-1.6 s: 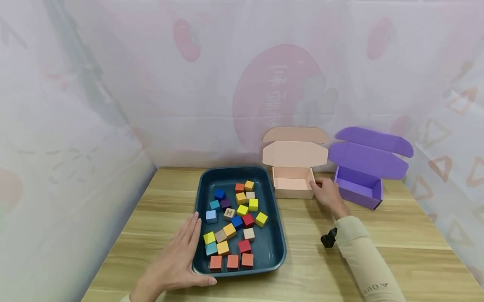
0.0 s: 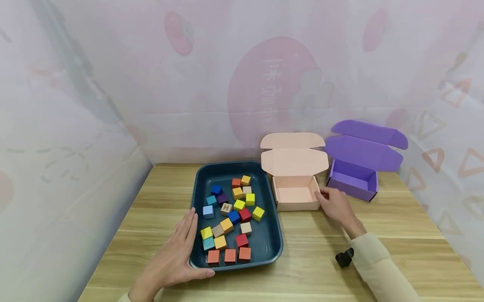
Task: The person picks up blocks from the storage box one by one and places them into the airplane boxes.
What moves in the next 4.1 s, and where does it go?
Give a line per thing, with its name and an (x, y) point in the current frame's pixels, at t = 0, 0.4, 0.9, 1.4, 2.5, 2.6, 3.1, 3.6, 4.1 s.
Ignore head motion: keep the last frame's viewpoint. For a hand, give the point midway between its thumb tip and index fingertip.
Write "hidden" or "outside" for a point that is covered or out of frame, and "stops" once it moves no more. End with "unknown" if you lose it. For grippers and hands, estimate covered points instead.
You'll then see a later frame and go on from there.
pink cardboard box: (295, 180) (294, 187) stops
yellow block: (258, 213) (258, 213) (258, 213) (258, 213) (257, 212) (257, 212) (257, 212) (268, 199) (286, 198)
right hand: (308, 191) (308, 198) (310, 201) (301, 191) (250, 213) (250, 213) (250, 213) (265, 198) (283, 197)

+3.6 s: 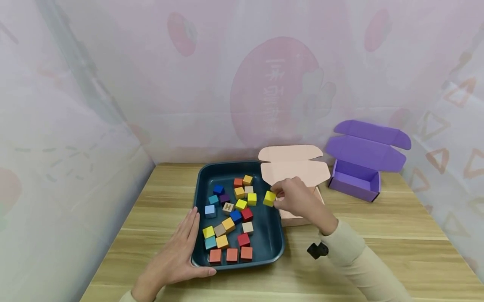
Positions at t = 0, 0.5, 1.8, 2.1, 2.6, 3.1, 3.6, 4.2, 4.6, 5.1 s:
yellow block: (270, 199) (288, 198) (282, 204) (281, 201) stops
plain wooden block: (247, 227) (247, 227) (247, 227) (247, 227) (247, 227) (247, 227) (247, 227) (247, 227) (248, 225) (266, 205)
right hand: (267, 198) (284, 197) (284, 210) (282, 207) (279, 204) (270, 197) (250, 220) (242, 228) (243, 225) (262, 206)

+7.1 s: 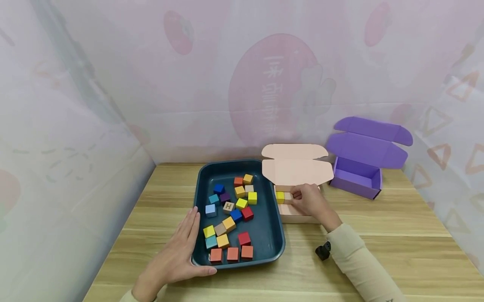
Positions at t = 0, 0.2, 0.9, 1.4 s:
right hand: (284, 200) (285, 198) (259, 197) (243, 210)

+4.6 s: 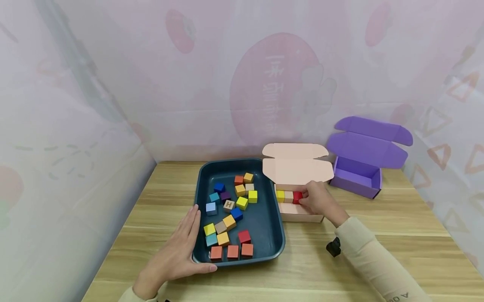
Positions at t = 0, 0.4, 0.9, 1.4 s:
right hand: (292, 197) (292, 196) (289, 193) (265, 187)

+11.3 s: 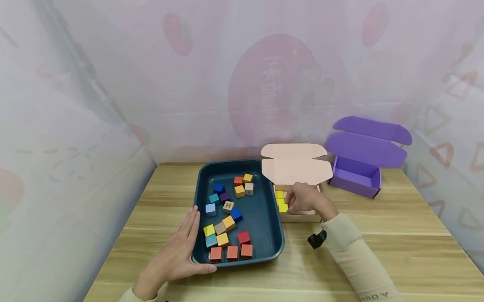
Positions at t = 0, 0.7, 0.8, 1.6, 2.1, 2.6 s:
right hand: (281, 208) (282, 210) (282, 210) (280, 211) (267, 192) (243, 197)

